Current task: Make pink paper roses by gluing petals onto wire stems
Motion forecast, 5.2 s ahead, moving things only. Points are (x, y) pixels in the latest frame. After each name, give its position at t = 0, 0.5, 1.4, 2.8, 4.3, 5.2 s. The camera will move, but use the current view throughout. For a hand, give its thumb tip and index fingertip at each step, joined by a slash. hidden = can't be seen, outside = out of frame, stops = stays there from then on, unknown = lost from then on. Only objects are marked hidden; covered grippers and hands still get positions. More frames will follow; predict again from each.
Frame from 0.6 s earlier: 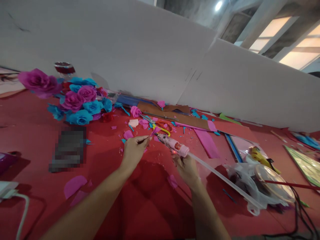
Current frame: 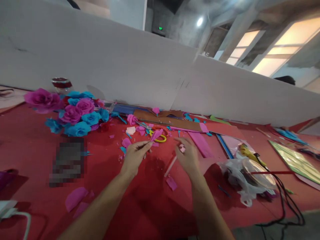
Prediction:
pink paper rose on wire stem: (157, 134) (161, 139) (160, 141) (157, 143) (121, 121) (116, 127)
left hand: (153, 143)/(153, 146) (158, 147)/(158, 150) (154, 146)/(153, 146) (154, 148)/(151, 144) (131, 131)/(129, 134) (134, 139)/(130, 137)
right hand: (177, 147)/(174, 140) (160, 144)/(160, 144) (161, 145)/(162, 146) (155, 150)/(155, 143) (157, 151)/(149, 149) (155, 151)/(150, 148)

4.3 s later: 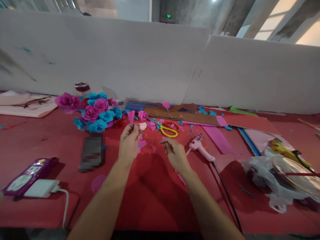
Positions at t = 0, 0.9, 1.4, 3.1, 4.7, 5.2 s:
yellow and red scissors: (166, 128) (166, 128) (166, 128) (159, 148) (157, 154) (157, 153)
pink paper rose on wire stem: (131, 117) (127, 123) (140, 123) (113, 129) (114, 130) (115, 127)
pink paper petal: hidden (139, 131) (150, 134) (131, 128) (130, 126) (133, 126)
left hand: (140, 127)/(139, 129) (145, 134)/(141, 133) (154, 141)/(152, 132) (132, 128)/(129, 130) (131, 127)/(128, 129) (134, 127)/(131, 129)
right hand: (167, 145)/(159, 144) (165, 146)/(160, 142) (155, 139)/(153, 140) (159, 144)/(151, 146) (154, 148)/(147, 157) (155, 147)/(148, 156)

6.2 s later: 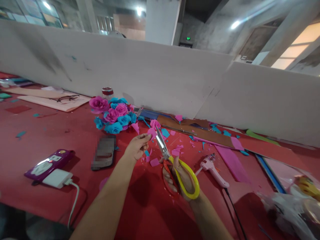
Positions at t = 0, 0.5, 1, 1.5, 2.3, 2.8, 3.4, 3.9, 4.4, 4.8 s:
pink hot glue gun: (213, 170) (213, 170) (213, 170) (213, 170) (211, 163) (223, 174) (188, 187) (189, 185) (194, 186) (210, 170)
yellow and red scissors: (171, 163) (179, 152) (175, 139) (178, 141) stops
pink paper rose on wire stem: (135, 127) (139, 128) (145, 131) (143, 129) (165, 141) (168, 149) (168, 148) (168, 149) (168, 149) (160, 138)
pink paper petal: (151, 133) (153, 139) (154, 145) (152, 143) (172, 163) (169, 172) (168, 171) (168, 171) (169, 172) (164, 160)
left hand: (154, 136)/(149, 138) (156, 140)/(151, 141) (152, 147)/(152, 144) (150, 145)/(150, 140) (174, 161)/(172, 159) (169, 170)/(169, 168) (168, 169)/(168, 168) (168, 169)/(168, 168) (169, 169)/(168, 169) (164, 156)/(165, 156)
right hand: (176, 155)/(162, 164) (173, 150)/(175, 150) (177, 141)/(178, 137) (169, 154)/(166, 151) (201, 169)/(198, 159) (220, 183)/(219, 179) (190, 196)/(190, 206) (191, 192)/(193, 205) (195, 193)/(197, 205) (215, 175)/(212, 165)

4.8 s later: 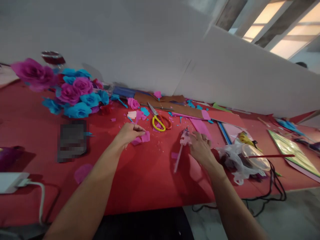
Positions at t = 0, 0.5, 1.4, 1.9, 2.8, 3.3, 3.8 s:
pink hot glue gun: (186, 139) (192, 142) stops
pink paper rose on wire stem: (138, 116) (146, 114) (155, 118) (159, 121) (160, 126) stops
pink paper petal: (145, 137) (154, 133) (170, 122) (167, 124) (169, 125) (164, 125) (164, 125)
left hand: (145, 133)/(146, 133) (152, 129)/(150, 126) (160, 128)/(160, 134) (164, 132)/(160, 140) (163, 132)/(159, 138) (159, 132)/(156, 139) (158, 133)/(157, 138)
right hand: (190, 141)/(187, 134) (157, 130)/(154, 132) (177, 121)/(172, 123) (174, 122)/(169, 124) (174, 125)/(170, 124) (169, 127)/(169, 123) (163, 129)/(162, 127)

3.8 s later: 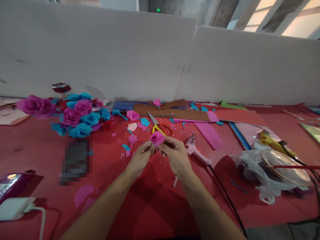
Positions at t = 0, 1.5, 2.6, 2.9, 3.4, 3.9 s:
pink paper rose on wire stem: (157, 139) (158, 139) (161, 144) (161, 145) (156, 137) (157, 134)
left hand: (155, 146)/(155, 152) (157, 145)/(160, 146) (159, 150)/(161, 153) (159, 151)/(164, 150) (157, 147)/(154, 153) (154, 145)/(155, 151)
right hand: (156, 143)/(155, 141) (155, 146)/(155, 141) (155, 151)/(154, 147) (154, 150)/(153, 148) (152, 151)/(153, 138) (154, 145)/(155, 142)

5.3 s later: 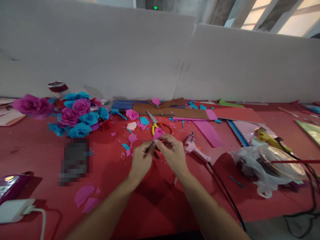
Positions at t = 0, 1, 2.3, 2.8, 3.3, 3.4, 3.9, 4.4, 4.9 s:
pink paper rose on wire stem: (158, 134) (155, 138) (116, 124) (133, 128) (130, 132) (126, 128) (125, 127) (125, 127) (135, 128)
pink paper petal: (133, 138) (133, 138) (138, 135) (149, 141) (151, 143) (150, 143) (149, 142) (148, 142) (153, 146)
left hand: (155, 144)/(158, 150) (155, 144)/(158, 145) (138, 138)/(135, 133) (151, 143)/(150, 138) (150, 141)/(149, 141) (149, 141)/(148, 140) (149, 141)/(147, 140) (148, 140)/(145, 139) (152, 144)/(150, 144)
right hand: (156, 142)/(156, 141) (154, 144)/(154, 135) (154, 144)/(152, 147) (154, 143)/(153, 142) (155, 143)/(153, 141) (155, 143)/(153, 143) (156, 141)/(155, 143) (163, 136)/(163, 133) (168, 142)/(166, 136)

